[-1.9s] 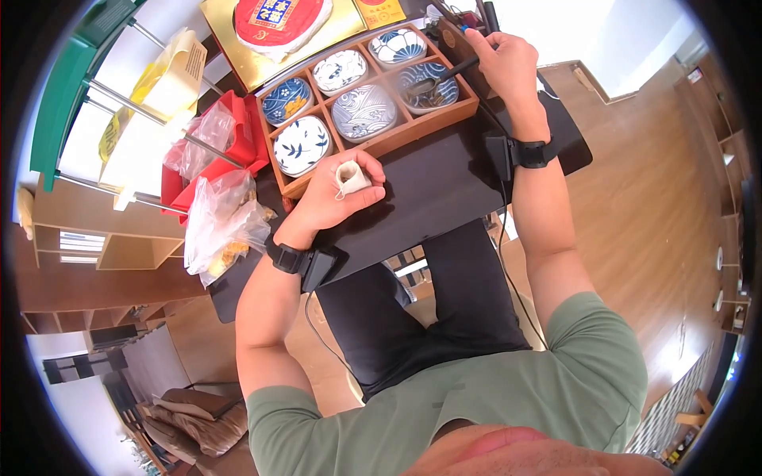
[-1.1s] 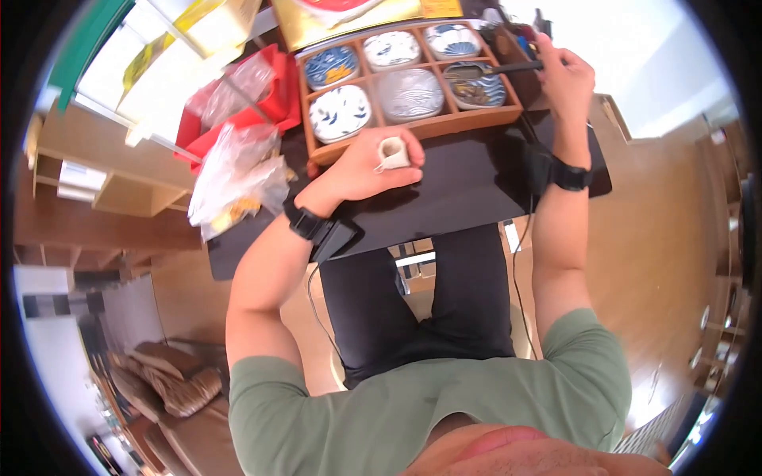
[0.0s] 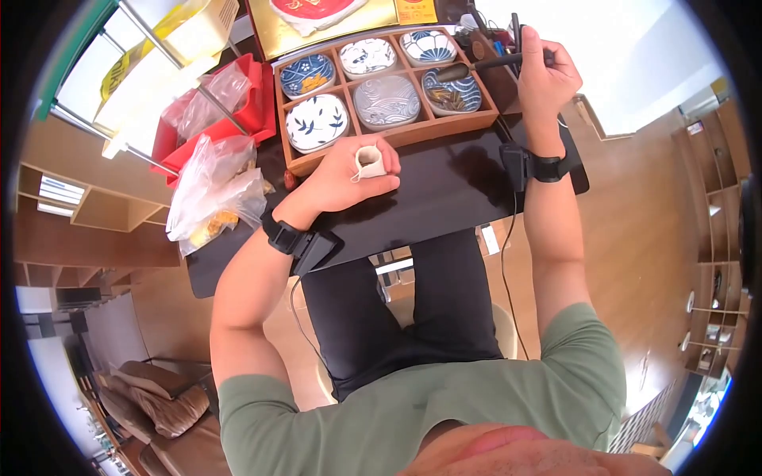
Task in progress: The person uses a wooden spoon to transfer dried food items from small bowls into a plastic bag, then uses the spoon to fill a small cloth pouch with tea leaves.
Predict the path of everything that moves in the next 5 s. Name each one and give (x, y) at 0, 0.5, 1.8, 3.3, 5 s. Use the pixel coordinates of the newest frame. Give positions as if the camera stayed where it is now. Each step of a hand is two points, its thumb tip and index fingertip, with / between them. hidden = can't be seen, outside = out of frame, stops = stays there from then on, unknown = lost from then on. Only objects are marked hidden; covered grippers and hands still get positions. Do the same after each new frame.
dark wooden tea spoon: (493, 63) (493, 73) (488, 82) (484, 84) (490, 90)
right hand: (531, 31)/(526, 42) (511, 47)/(521, 60) (503, 55)/(516, 70) stops

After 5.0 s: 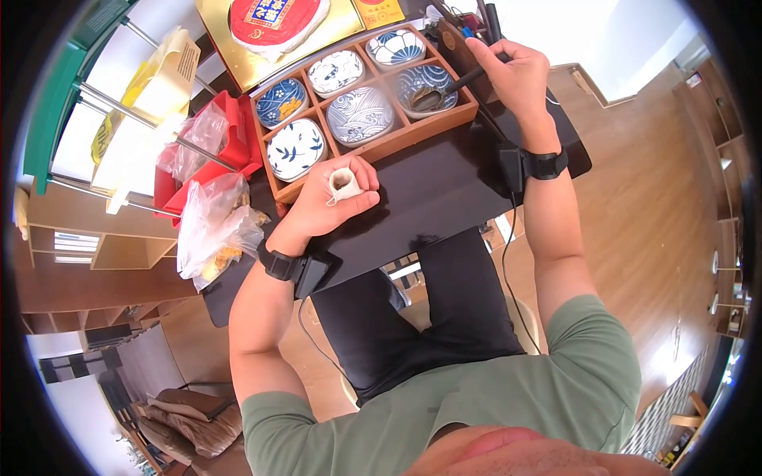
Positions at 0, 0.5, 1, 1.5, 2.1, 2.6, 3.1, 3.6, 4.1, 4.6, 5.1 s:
dark wooden tea spoon: (460, 82) (456, 82) (454, 80) (455, 82) (454, 84) (463, 76) (461, 83) (461, 99) (467, 96) (411, 122) (393, 153)
right hand: (470, 45)/(485, 56) (468, 44)/(483, 59) (466, 43)/(482, 61) (469, 43)/(484, 63) (475, 43)/(485, 64) (475, 41)/(486, 51) (475, 55)/(490, 66) (487, 71)/(496, 96) (504, 70)/(508, 96) (456, 75)/(461, 106) (432, 116)/(444, 138)

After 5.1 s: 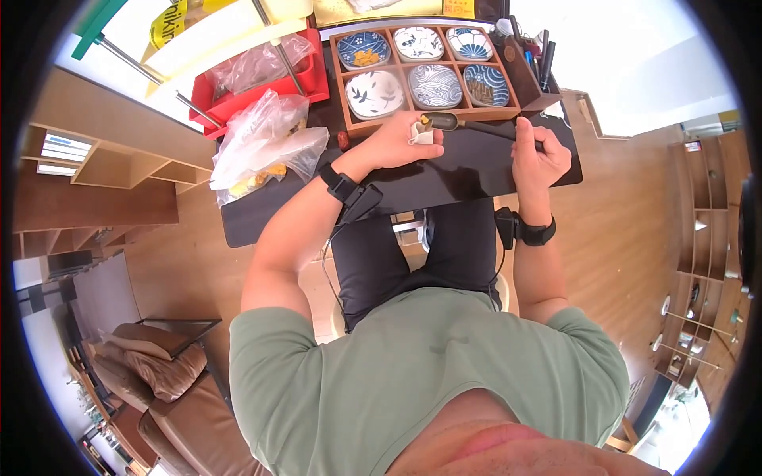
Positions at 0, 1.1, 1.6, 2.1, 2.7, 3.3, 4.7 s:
dark wooden tea spoon: (482, 129) (472, 134) (469, 137) (468, 139) (470, 138) (470, 142) (511, 97)
right hand: (519, 117)/(517, 132) (508, 134)/(515, 144) (498, 145)/(510, 151) (497, 147)/(510, 153) (506, 138)/(511, 146) (487, 151)/(511, 153) (530, 102)/(533, 103)

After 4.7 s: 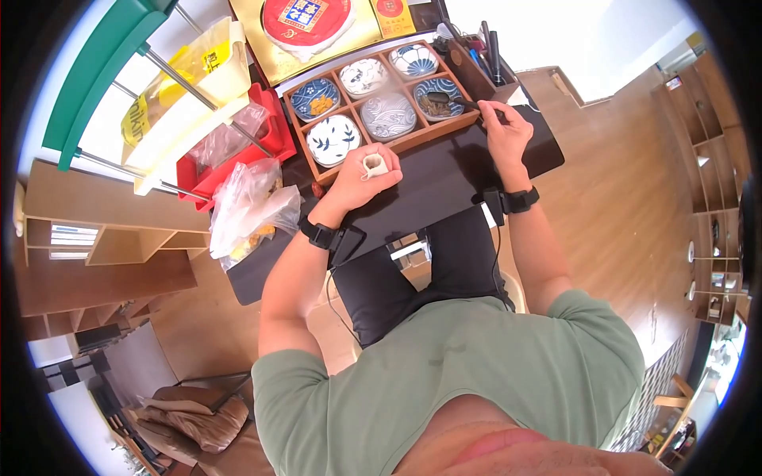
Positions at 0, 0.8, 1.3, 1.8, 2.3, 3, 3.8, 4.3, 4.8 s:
dark wooden tea spoon: (462, 104) (466, 104) (469, 100) (468, 104) (465, 103) (428, 136) (474, 90) (466, 95) (465, 95)
right hand: (481, 103)/(485, 102) (493, 98)/(491, 98) (494, 94)/(491, 95) (498, 90)/(491, 97) (498, 89)/(492, 96) (472, 99)/(461, 108) (505, 86)/(500, 86) (497, 76)/(490, 84) (493, 68)/(487, 77)

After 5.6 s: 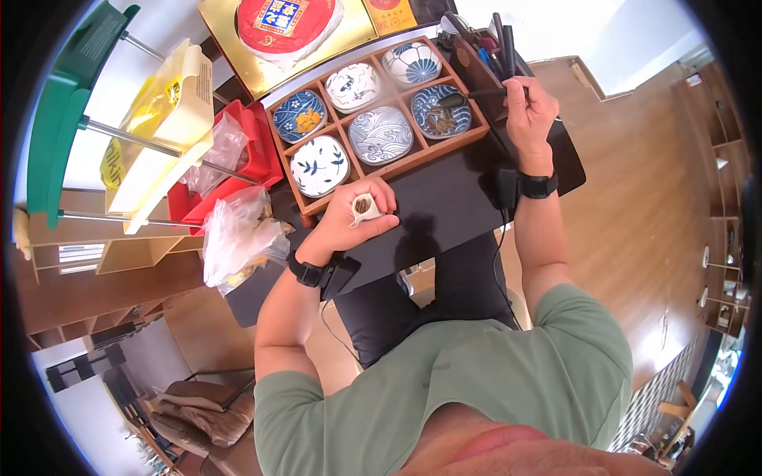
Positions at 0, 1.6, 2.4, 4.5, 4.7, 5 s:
dark wooden tea spoon: (483, 94) (482, 96) (478, 107) (465, 106) stops

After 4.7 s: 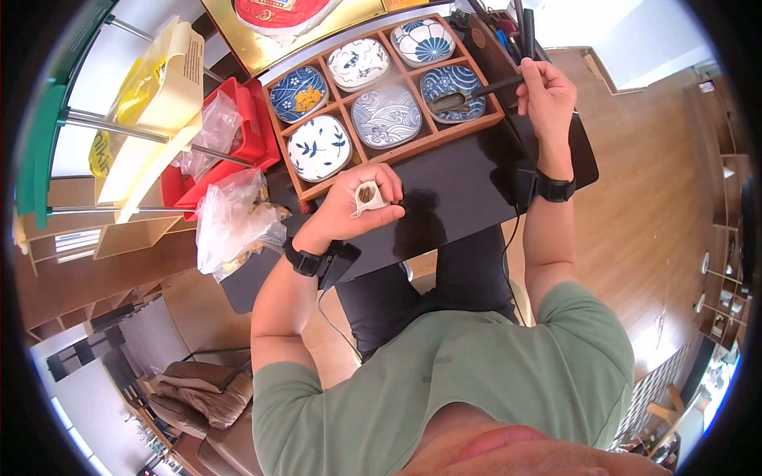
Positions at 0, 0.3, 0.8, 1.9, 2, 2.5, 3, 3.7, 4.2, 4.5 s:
dark wooden tea spoon: (480, 92) (480, 92) (495, 76) (484, 93) (484, 91) (482, 94) (483, 93) (499, 80) (490, 83) (486, 90)

